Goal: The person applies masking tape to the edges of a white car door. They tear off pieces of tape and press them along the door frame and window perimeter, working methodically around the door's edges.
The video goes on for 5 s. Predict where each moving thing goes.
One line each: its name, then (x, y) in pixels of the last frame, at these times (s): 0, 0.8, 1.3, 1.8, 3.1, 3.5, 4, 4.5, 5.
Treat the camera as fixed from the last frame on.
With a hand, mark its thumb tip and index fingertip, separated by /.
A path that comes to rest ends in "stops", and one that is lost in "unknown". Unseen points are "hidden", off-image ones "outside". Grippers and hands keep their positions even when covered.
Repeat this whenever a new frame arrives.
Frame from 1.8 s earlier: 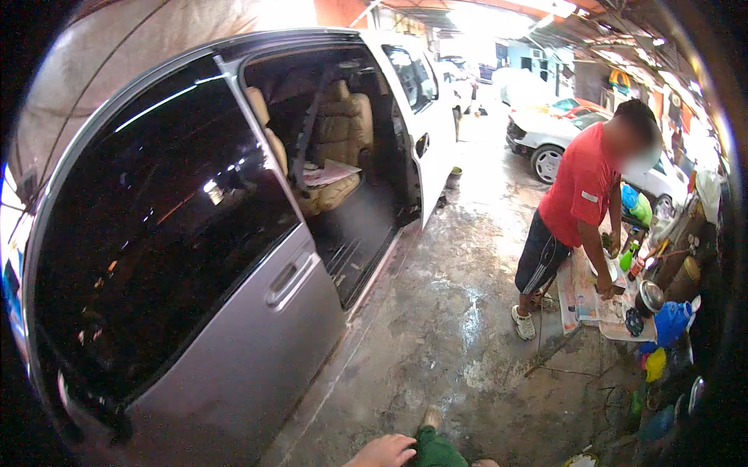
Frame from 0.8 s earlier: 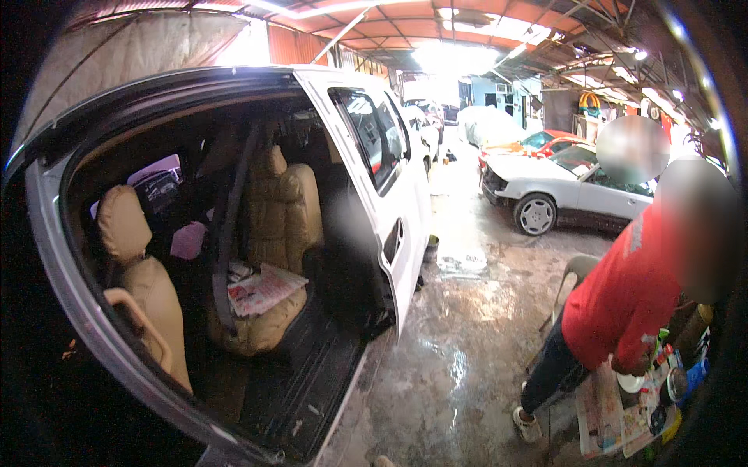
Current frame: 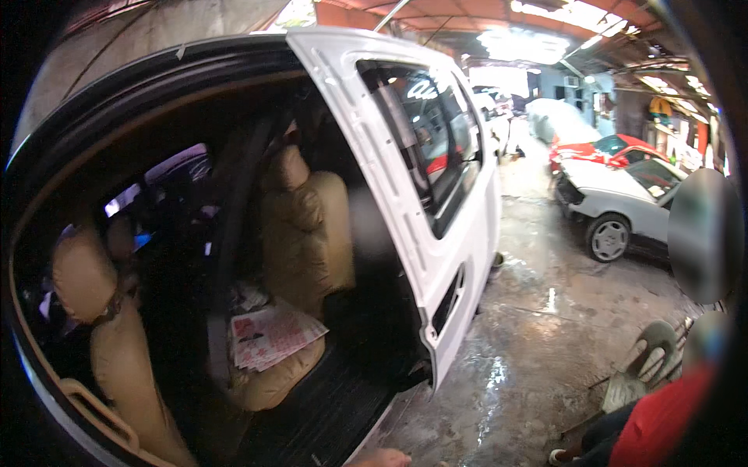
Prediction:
red and blue printed newspaper sheet: (275, 333) (275, 333) (276, 331) (274, 331) (283, 298) (345, 326) (376, 359) (343, 358) (337, 347)
left hand: (403, 466)/outside (283, 361)/(278, 360) (293, 351)/(286, 341) (294, 350)/(285, 338) (227, 310)/(234, 301) (235, 330)/(258, 319) (295, 334)/(322, 318) (297, 360)/(305, 349) (326, 371)/(336, 373)
right hand: outside (443, 464)/(443, 465) outside outside (364, 405)/(367, 407) (384, 375)/(377, 371) (418, 400)/(422, 390) (383, 386)/(392, 386) (331, 386)/(341, 371)

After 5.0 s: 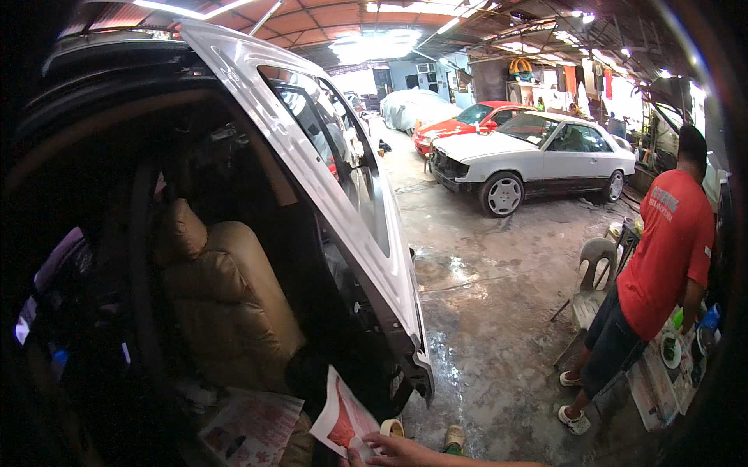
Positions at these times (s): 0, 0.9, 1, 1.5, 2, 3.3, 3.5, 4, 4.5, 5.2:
roll of masking tape: (392, 430) (416, 435) (416, 435) (421, 432) (418, 433) hidden hidden (487, 373) (437, 389) (529, 388)
red and blue printed newspaper sheet: (344, 420) (369, 443) (369, 442) (371, 442) (369, 437) (415, 356) (447, 358) (459, 421) (397, 443) (495, 421)
red printed newspaper sheet: hidden hidden hidden hidden hidden (311, 440) (273, 423) (251, 428) stops
left hand: (355, 450)/(362, 445) (392, 455)/(393, 453) (392, 454)/(394, 453) (392, 460)/(398, 458) (390, 444)/(401, 447) outside/(267, 456) (232, 450)/(240, 437) (230, 458)/(226, 459) (338, 461)/(335, 452) (473, 438)/(468, 432)
right hand: (372, 459)/(367, 440) (401, 459)/(395, 456) (403, 457)/(397, 454) (406, 455)/(402, 453) (402, 457)/(405, 454) (480, 377)/(472, 366) (514, 376)/(506, 363) (496, 422)/(479, 410) (449, 413)/(433, 413) (518, 419)/(513, 408)

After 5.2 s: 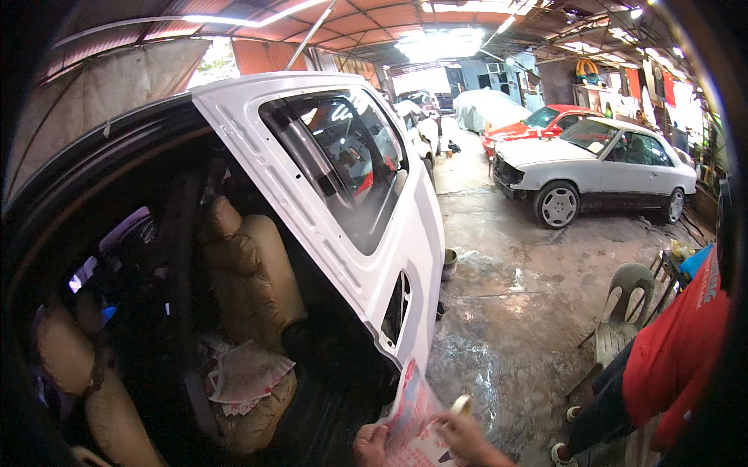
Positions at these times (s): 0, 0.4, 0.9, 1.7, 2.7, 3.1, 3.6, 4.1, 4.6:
roll of masking tape: (460, 406) (465, 425) (460, 423) (448, 431) (447, 434) (446, 435) (444, 436) (451, 435) (452, 424)
red and blue printed newspaper sheet: (411, 423) (432, 437) (440, 419) (418, 439) (418, 431) (418, 433) (413, 434) (381, 439) (255, 389)
left hand: (382, 427)/(384, 422) (430, 438)/(430, 431) (431, 447)/(426, 434) (417, 454)/(418, 445) (410, 456)/(407, 450) (417, 458)/(413, 451) (416, 458)/(412, 451) (337, 444)/(328, 438) (175, 376)/(173, 371)
right hand: (436, 432)/(437, 419) (433, 449)/(436, 432) (432, 452)/(434, 429) (425, 457)/(421, 441) (423, 462)/(419, 450) (422, 463)/(419, 448) (418, 464)/(415, 450) (431, 459)/(427, 448) (433, 443)/(430, 435)

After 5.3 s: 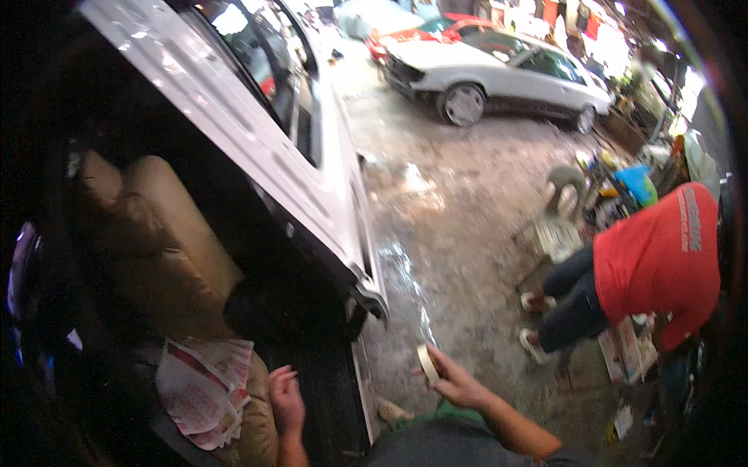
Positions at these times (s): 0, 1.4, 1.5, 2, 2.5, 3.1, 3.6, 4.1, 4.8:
roll of masking tape: (428, 363) (540, 233) (540, 225) (516, 157) (459, 136) (418, 116) (402, 117) (403, 118) (415, 111)
left hand: (293, 381)/(293, 378) (533, 237)/(535, 237) (535, 229)/(536, 229) (510, 159)/(509, 157) (456, 140)/(453, 141) (424, 121)/(420, 125) (407, 121)/(403, 122) (408, 120)/(404, 121) (397, 113)/(392, 117)
right hand: (430, 384)/(426, 352) (555, 240)/(546, 236) (551, 231)/(544, 226) (515, 167)/(511, 164) (460, 142)/(458, 143) (428, 122)/(425, 121) (415, 121)/(407, 121) (414, 120)/(407, 121) (408, 104)/(408, 107)

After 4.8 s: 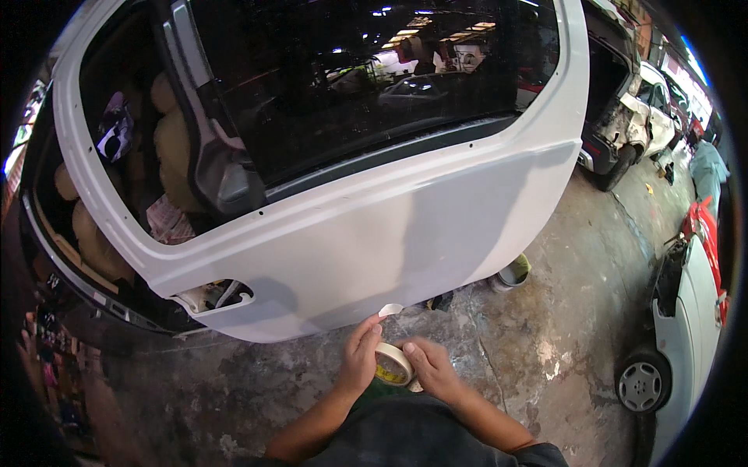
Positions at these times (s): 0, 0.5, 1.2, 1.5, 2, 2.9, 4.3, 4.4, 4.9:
roll of masking tape: (392, 364) (348, 355) (279, 360) (277, 366) (282, 359) (289, 358) (292, 355) (292, 354) (284, 355)
small piece of masking tape: (390, 309) (357, 297) (261, 190) (272, 208) (271, 210) (273, 211) (271, 211) (267, 212) (262, 213)
left hand: (375, 329)/(385, 320) (337, 312)/(359, 306) (268, 325)/(281, 322) (259, 337)/(272, 332) (264, 330)/(275, 325) (270, 332)/(280, 328) stops
right hand: (403, 350)/(400, 350) (378, 313)/(366, 301) (275, 189)/(277, 188) (279, 207)/(279, 208) (280, 210)/(278, 213) (281, 210)/(281, 214) (272, 196)/(279, 210) (268, 196)/(276, 211) (272, 184)/(277, 193)

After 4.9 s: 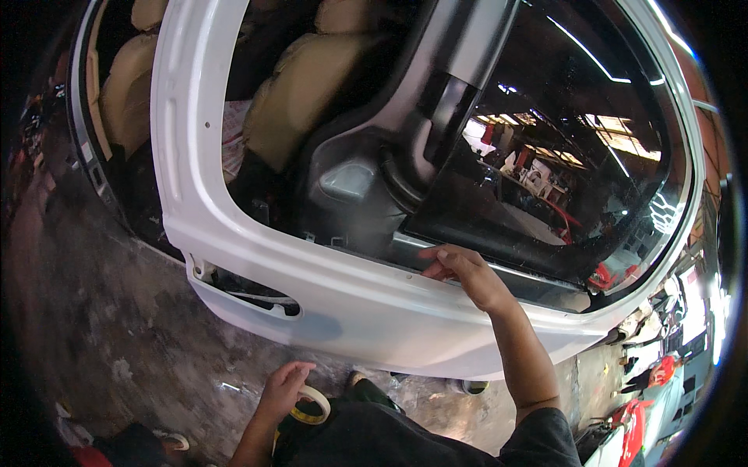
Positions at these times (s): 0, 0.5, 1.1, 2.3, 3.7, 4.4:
roll of masking tape: (309, 406) (302, 405) (298, 403) (475, 407) (515, 430) (547, 419)
left hand: (306, 370)/(313, 369) (301, 368)/(309, 369) (300, 367)/(308, 369) (465, 420)/(472, 408) (507, 438)/(507, 432) (532, 408)/(530, 396)
right hand: (441, 256)/(424, 257) (438, 259)/(419, 257) (424, 254)/(405, 255) (456, 433)/(464, 419) (499, 447)/(505, 438) (533, 425)/(550, 413)

